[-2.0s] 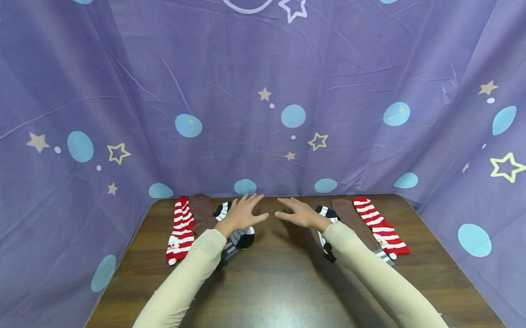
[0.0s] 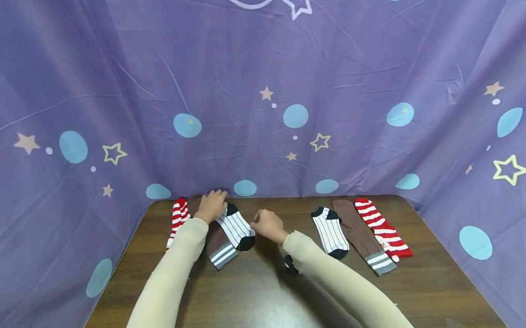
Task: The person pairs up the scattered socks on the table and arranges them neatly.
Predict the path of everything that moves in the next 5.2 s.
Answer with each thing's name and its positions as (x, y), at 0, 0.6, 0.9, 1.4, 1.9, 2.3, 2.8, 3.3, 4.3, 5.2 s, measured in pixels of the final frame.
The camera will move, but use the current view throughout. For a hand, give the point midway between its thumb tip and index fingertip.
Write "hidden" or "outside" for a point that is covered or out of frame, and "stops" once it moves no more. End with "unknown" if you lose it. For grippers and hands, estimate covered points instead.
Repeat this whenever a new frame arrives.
white pinstriped ankle sock with black heel and toe: (235, 227) (235, 227) (235, 227) (234, 228) (235, 226) (239, 222) (250, 210) (265, 202) stops
left hand: (220, 199) (222, 201) (222, 203) (222, 204) (222, 203) (222, 198) (224, 191) (235, 191) (237, 194) (237, 199)
right hand: (247, 224) (242, 229) (244, 230) (245, 229) (245, 230) (249, 222) (260, 209) (274, 196) (284, 201) (284, 196)

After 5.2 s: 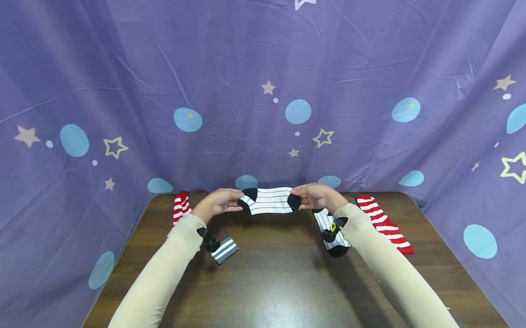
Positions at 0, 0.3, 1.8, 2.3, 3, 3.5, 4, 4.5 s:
white pinstriped ankle sock with black heel and toe: (269, 200) (272, 201) (276, 196) (273, 200) (275, 207) (275, 211) stops
left hand: (238, 195) (241, 200) (241, 194) (241, 196) (243, 203) (245, 205) stops
right hand: (285, 192) (286, 190) (294, 189) (292, 195) (291, 202) (291, 206) stops

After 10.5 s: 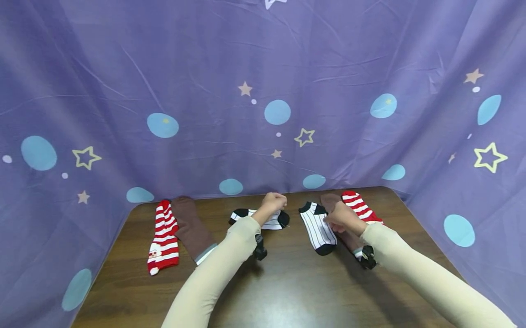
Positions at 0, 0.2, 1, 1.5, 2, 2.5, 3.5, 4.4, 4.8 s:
white pinstriped ankle sock with black heel and toe: (317, 229) (317, 229) (315, 224) (314, 227) (313, 229) (317, 233) (317, 228) (287, 217) (278, 213)
left hand: (279, 201) (283, 201) (296, 205) (296, 206) (295, 206) (301, 210) (298, 207) (274, 191) (264, 187)
right hand: (321, 223) (322, 224) (324, 226) (324, 228) (319, 231) (318, 232) (318, 232) (299, 218) (298, 214)

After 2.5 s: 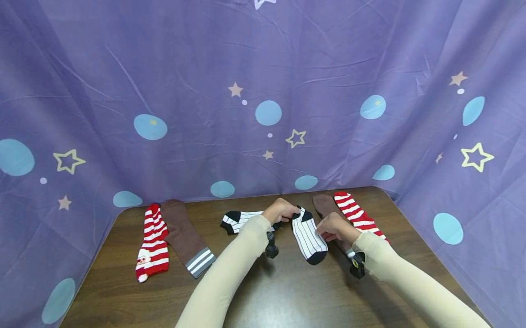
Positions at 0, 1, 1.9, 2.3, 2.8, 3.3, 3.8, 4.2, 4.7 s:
white pinstriped ankle sock with black heel and toe: (309, 236) (308, 232) (285, 214) (278, 209) (279, 206) (276, 204) (272, 205) (266, 203) (261, 204)
left hand: (294, 212) (291, 208) (266, 193) (256, 189) (248, 195) (242, 199) (236, 200) (231, 199) (228, 199)
right hand: (311, 234) (311, 233) (291, 220) (291, 216) (292, 205) (293, 200) (292, 203) (286, 202) (282, 200)

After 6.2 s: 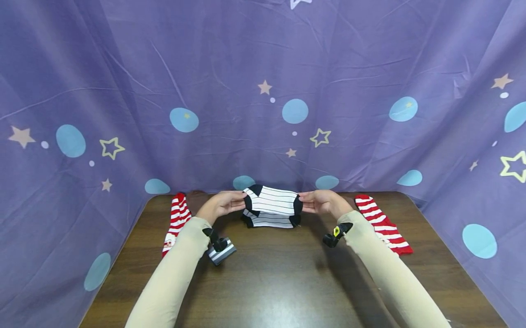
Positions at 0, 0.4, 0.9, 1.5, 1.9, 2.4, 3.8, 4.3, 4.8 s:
white pinstriped ankle sock with black heel and toe: (273, 200) (273, 203) (272, 206) (272, 209) (272, 212) (273, 213) stops
left hand: (240, 195) (239, 197) (238, 200) (240, 205) (240, 207) (240, 208) (240, 212) stops
right hand: (292, 198) (293, 199) (291, 202) (291, 205) (290, 207) (289, 209) (288, 213) stops

